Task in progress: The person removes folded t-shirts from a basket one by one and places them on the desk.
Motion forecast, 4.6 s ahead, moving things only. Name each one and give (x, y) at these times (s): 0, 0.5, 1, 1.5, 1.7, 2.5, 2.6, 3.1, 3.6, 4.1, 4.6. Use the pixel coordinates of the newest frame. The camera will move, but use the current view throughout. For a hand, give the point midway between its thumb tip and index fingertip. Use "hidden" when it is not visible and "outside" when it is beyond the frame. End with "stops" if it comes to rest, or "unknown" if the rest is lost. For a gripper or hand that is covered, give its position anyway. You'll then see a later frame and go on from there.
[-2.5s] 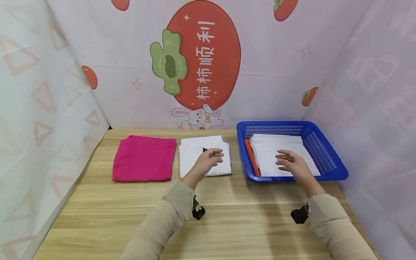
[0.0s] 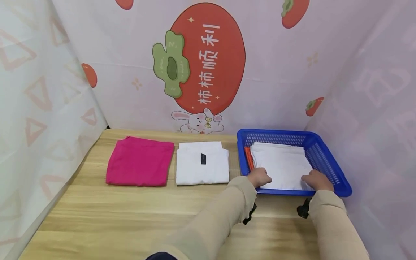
plain white folded t-shirt: (281, 165) (281, 166) (282, 167) (283, 167) (283, 167) (284, 166) (284, 167) (286, 166) (288, 165) (279, 168) (257, 178)
left hand: (269, 182) (268, 181) (270, 174) (269, 175) (270, 173) (271, 169) (271, 169) (271, 167) (269, 163) (256, 162) (232, 172)
right hand: (310, 179) (309, 177) (309, 174) (310, 170) (309, 169) (309, 168) (309, 167) (313, 164) (316, 163) (307, 166) (285, 178)

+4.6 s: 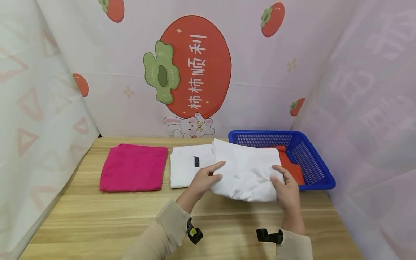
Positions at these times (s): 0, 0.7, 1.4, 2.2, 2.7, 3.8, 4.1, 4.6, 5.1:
plain white folded t-shirt: (246, 171) (215, 184) (180, 198) (141, 213) (127, 221) (109, 227) stops
left hand: (224, 169) (193, 181) (155, 197) (113, 211) (97, 224) (76, 234) (76, 233) (70, 226) (96, 203)
right hand: (273, 172) (241, 181) (206, 195) (169, 212) (155, 225) (137, 238) (138, 236) (158, 223) (178, 204)

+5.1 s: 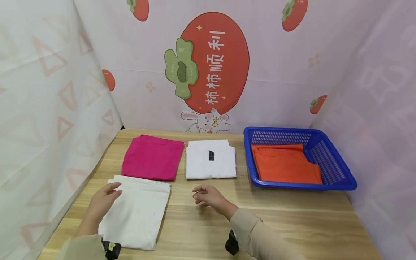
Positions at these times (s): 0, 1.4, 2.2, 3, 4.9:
left hand: (119, 188) (206, 161) (247, 161) (274, 169) (270, 174)
right hand: (193, 195) (256, 167) (286, 163) (307, 163) (311, 172)

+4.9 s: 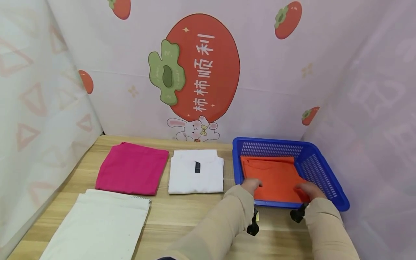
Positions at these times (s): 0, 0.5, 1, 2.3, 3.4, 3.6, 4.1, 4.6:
orange folded t-shirt: (273, 178) (271, 178) (272, 178) (265, 172) (222, 187) (215, 192) (204, 204) (197, 218)
right hand: (301, 187) (299, 180) (297, 183) (290, 173) (249, 191) (241, 198) (229, 210) (223, 223)

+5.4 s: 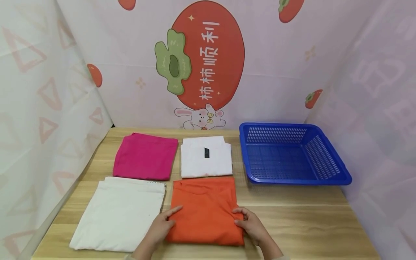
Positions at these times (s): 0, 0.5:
left hand: (179, 217) (176, 227)
right hand: (233, 219) (232, 228)

